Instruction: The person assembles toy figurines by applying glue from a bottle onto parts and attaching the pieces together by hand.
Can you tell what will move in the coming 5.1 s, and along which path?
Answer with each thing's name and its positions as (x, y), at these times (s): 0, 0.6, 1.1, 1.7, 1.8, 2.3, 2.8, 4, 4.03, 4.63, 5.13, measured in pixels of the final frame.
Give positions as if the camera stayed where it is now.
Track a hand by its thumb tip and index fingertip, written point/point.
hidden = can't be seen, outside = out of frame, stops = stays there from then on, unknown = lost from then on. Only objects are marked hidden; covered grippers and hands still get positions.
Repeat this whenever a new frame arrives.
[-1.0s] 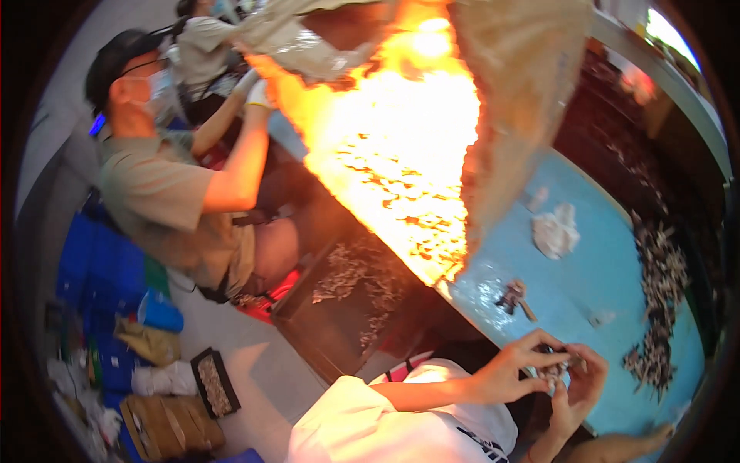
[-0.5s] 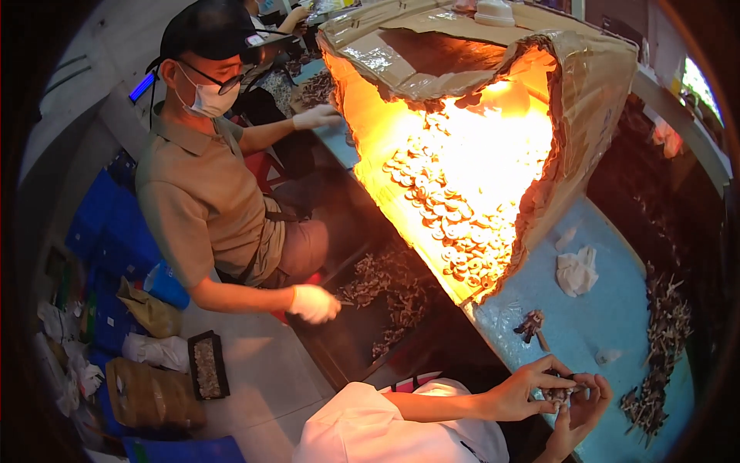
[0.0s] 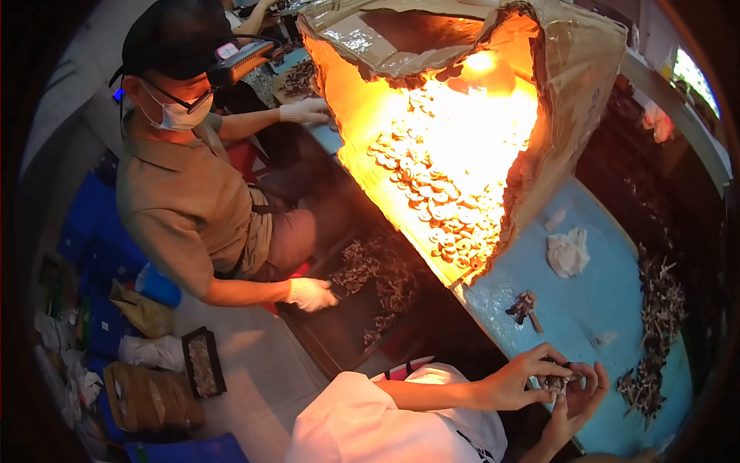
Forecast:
toy figurine with sword: (556, 383) (559, 381) (590, 395) (589, 399) (590, 400) (615, 400) (610, 414) (588, 355) (587, 355) (513, 346) (518, 357)
toy figurine with sword: (523, 307) (523, 307) (523, 307) (523, 307) (523, 307) (523, 307) (523, 307) (523, 307) (523, 307) (523, 307) (575, 281)
left hand: (550, 402)/(571, 376) (542, 402)/(566, 377) (529, 409)/(557, 386) (541, 414)/(568, 390) (541, 415)/(570, 389) (549, 415)/(581, 392) (555, 414)/(585, 394) (531, 359)/(549, 342) (530, 356)/(549, 342) (469, 332)/(497, 346) (470, 337)/(498, 353)
right hand: (560, 393)/(598, 361) (556, 397)/(595, 365) (540, 409)/(580, 381) (553, 413)/(591, 385) (553, 414)/(592, 386) (561, 415)/(607, 389) (568, 409)/(612, 384) (566, 370)/(603, 333) (574, 369)/(608, 333) (524, 326)/(544, 290) (558, 304)/(567, 271)

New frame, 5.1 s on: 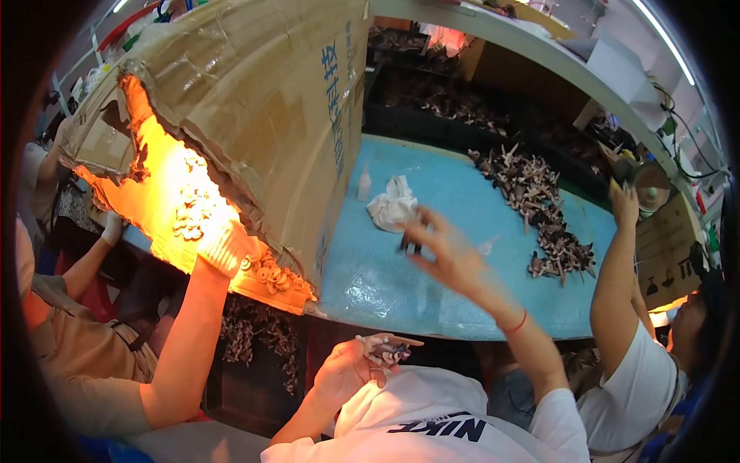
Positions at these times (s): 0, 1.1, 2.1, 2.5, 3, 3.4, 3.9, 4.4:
toy figurine with sword: (387, 352) (388, 355) (361, 368) (272, 364) (262, 391) (256, 391) stops
left hand: (348, 347)/(387, 339) (352, 342)/(393, 344) (346, 365)/(362, 358) (257, 358)/(269, 357) (258, 391)/(261, 391) (268, 390)/(260, 382) (347, 362)/(350, 352) (426, 293)/(434, 282)
right hand: (411, 262)/(399, 230) (440, 341)/(434, 339) (406, 371)/(400, 366) (397, 376)/(392, 369) (400, 380)/(394, 373) (401, 379)/(395, 374) (438, 357)/(430, 354) (483, 335)/(480, 330)

